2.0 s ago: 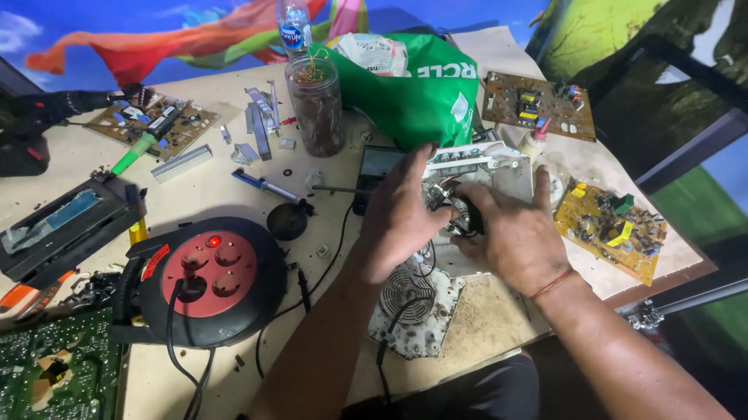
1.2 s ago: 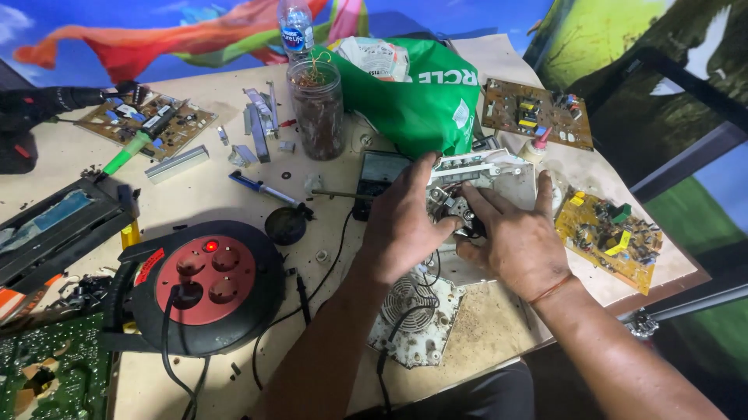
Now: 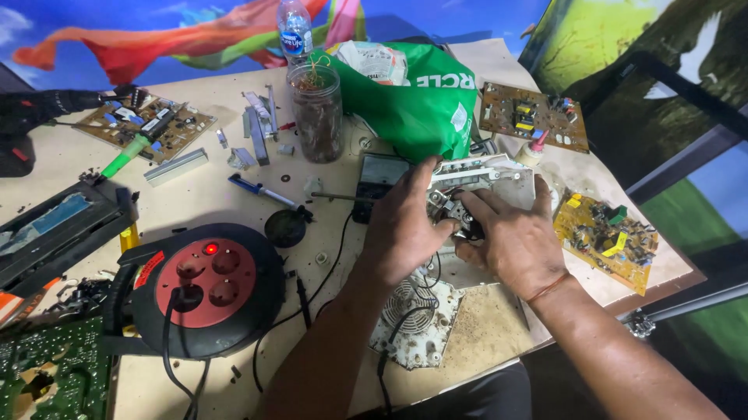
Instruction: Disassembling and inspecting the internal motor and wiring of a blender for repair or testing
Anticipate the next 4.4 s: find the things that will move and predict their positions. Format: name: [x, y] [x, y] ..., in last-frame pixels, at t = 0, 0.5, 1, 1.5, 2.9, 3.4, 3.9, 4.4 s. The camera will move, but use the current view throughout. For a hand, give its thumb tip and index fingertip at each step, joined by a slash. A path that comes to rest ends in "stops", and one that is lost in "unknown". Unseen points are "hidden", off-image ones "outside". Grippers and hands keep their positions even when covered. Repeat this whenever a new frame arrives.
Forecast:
white plastic blender housing: [485, 205] [480, 210] [481, 223] [480, 224] [482, 212] [477, 212] [480, 216] [483, 227]
blender motor with copper windings: [459, 218] [459, 220] [461, 228] [460, 226] [465, 223] [462, 220] [466, 227] [470, 239]
left hand: [451, 225]/[435, 155] [430, 211]/[418, 160] [434, 226]/[436, 171] [426, 220]/[431, 167] [459, 225]/[450, 161] [461, 221]/[442, 142] [464, 218]/[445, 149] [468, 228]/[444, 158]
right hand: [461, 246]/[462, 191] [454, 246]/[461, 193] [453, 252]/[467, 200] [451, 249]/[462, 201] [456, 250]/[468, 201] [521, 238]/[548, 204] [537, 249]/[521, 262] [542, 265]/[533, 271]

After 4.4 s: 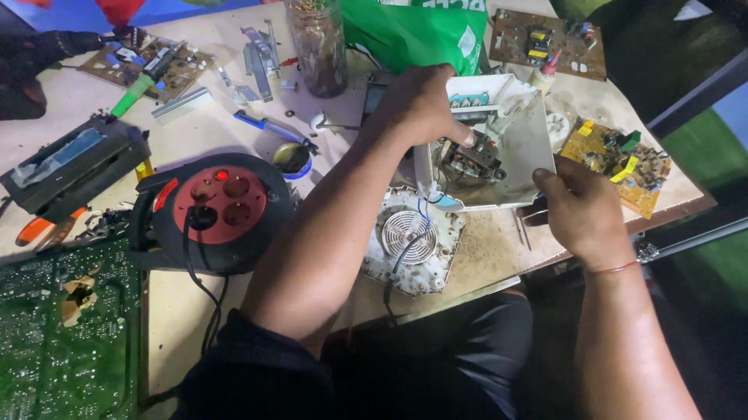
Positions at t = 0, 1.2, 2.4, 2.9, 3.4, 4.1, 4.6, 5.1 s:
blender motor with copper windings: [472, 157] [474, 141] [470, 117] [477, 117] [479, 110] [477, 101] [482, 96] [497, 117]
left hand: [470, 145]/[448, 75] [452, 80]/[445, 82] [431, 93]/[444, 72] [439, 115]/[457, 82] [456, 146]/[464, 64] [450, 132]/[449, 67] [457, 138]/[434, 47] [432, 127]/[433, 132]
right hand: [542, 174]/[534, 183] [448, 179]/[476, 117] [472, 139]/[470, 98] [477, 127]/[483, 70] [500, 124]/[491, 55] [492, 118]/[492, 56] [486, 126]/[484, 80] [508, 152]/[495, 88]

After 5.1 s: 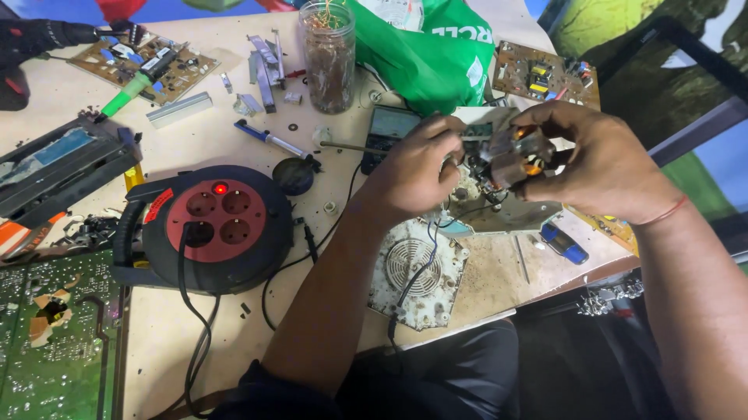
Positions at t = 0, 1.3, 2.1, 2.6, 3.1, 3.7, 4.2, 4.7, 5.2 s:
white plastic blender housing: [498, 177] [497, 169] [496, 166] [495, 169] [501, 196] [525, 212] [515, 211] [507, 205] [500, 201]
blender motor with copper windings: [515, 157] [481, 166] [478, 172] [479, 175] [482, 201] [491, 219] [491, 230] [491, 237] [491, 239]
left hand: [449, 161]/[450, 167] [457, 159]/[448, 165] [453, 165]/[448, 168] [451, 178]/[446, 178] [456, 209]/[451, 211] [458, 198]/[503, 127] [459, 206]/[494, 138] [454, 214]/[486, 149] [459, 200]/[499, 132]
right hand: [525, 194]/[515, 129] [469, 199]/[479, 147] [460, 200]/[481, 152] [467, 207]/[483, 149] [472, 236]/[493, 169] [478, 244]/[509, 193] [474, 255]/[514, 210] [485, 256]/[516, 223] [488, 262]/[517, 221]

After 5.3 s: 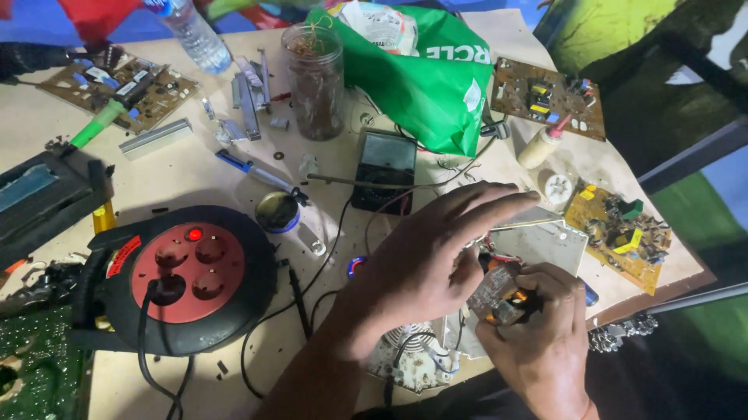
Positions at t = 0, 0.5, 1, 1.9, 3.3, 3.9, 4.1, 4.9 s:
white plastic blender housing: [514, 274] [528, 270] [515, 275] [512, 274] [512, 275] [521, 286] [513, 280] [500, 266]
blender motor with copper windings: [500, 294] [509, 310] [509, 317] [509, 320] [510, 299] [505, 290] [502, 290] [501, 266]
left hand: [464, 251]/[531, 200] [504, 253]/[503, 266] [554, 216]/[622, 164] [534, 210]/[622, 240] [508, 260]/[512, 262] [497, 259]/[521, 193] [469, 253]/[488, 211] [455, 239]/[470, 195]
right hand: [494, 319]/[527, 282] [497, 324]/[531, 289] [499, 327]/[530, 297] [500, 331]/[531, 301] [488, 314]/[527, 269] [493, 315]/[521, 262] [490, 311]/[519, 263] [497, 294]/[521, 243]

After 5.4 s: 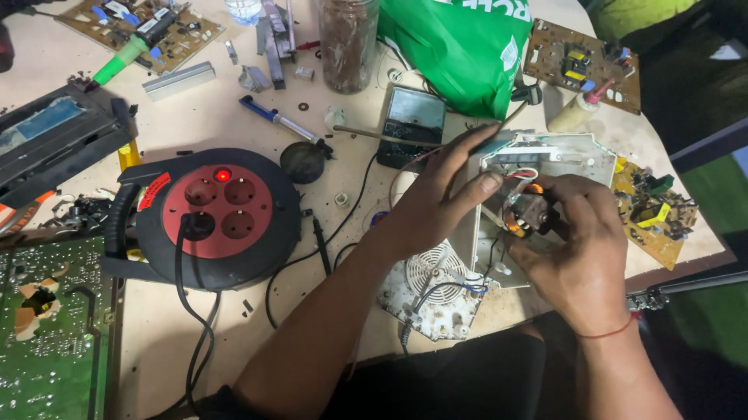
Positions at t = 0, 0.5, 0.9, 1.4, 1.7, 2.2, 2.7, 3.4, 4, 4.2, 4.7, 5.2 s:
white plastic blender housing: [543, 204] [541, 204] [537, 201] [530, 195] [531, 193] [528, 192] [525, 188] [526, 190] [526, 192] [526, 193] [523, 195] [536, 195]
blender motor with copper windings: [526, 210] [530, 208] [524, 208] [513, 198] [511, 194] [510, 193] [507, 189] [508, 191] [508, 193] [506, 193] [504, 193] [517, 188]
left hand: [493, 180]/[498, 128] [490, 181]/[493, 129] [486, 179]/[489, 126] [479, 172]/[482, 123] [476, 172]/[479, 124] [473, 169]/[475, 121] [470, 166]/[474, 119] [474, 170]/[472, 122] [473, 171]/[475, 125] [472, 173]/[476, 124] [470, 171]/[469, 123] [517, 189]/[567, 124]
right hand: [515, 239]/[544, 177] [519, 238]/[547, 181] [505, 234]/[539, 180] [503, 231]/[527, 175] [501, 230]/[517, 171] [500, 228]/[518, 172] [499, 224]/[517, 161] [501, 224]/[513, 165] [498, 223]/[514, 168] [498, 224]/[515, 172] [494, 221]/[514, 170] [502, 225]/[532, 165]

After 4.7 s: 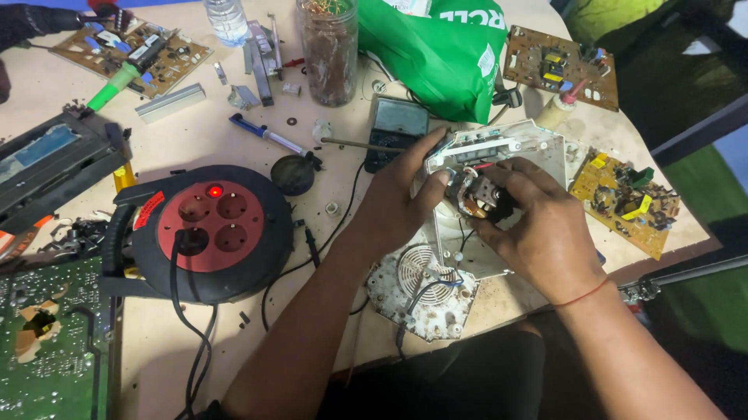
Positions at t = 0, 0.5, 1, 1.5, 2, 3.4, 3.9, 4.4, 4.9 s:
white plastic blender housing: [497, 194] [507, 193] [511, 192] [508, 191] [504, 196] [500, 193] [501, 187] [492, 183] [494, 171]
blender motor with copper windings: [482, 194] [494, 188] [498, 189] [499, 198] [495, 207] [498, 208] [493, 201] [492, 202] [494, 195]
left hand: [444, 174]/[442, 128] [491, 189]/[529, 125] [481, 202]/[501, 160] [483, 208]/[524, 168] [486, 172]/[496, 185] [491, 173]/[494, 196] [487, 177]/[490, 193] [465, 172]/[494, 184] [468, 165]/[501, 170]
right hand: [475, 221]/[489, 171] [483, 224]/[506, 165] [517, 231]/[556, 173] [539, 244]/[560, 203] [542, 248]/[565, 207] [540, 249]/[556, 211] [538, 247]/[561, 209] [535, 228]/[526, 190] [510, 222]/[521, 193]

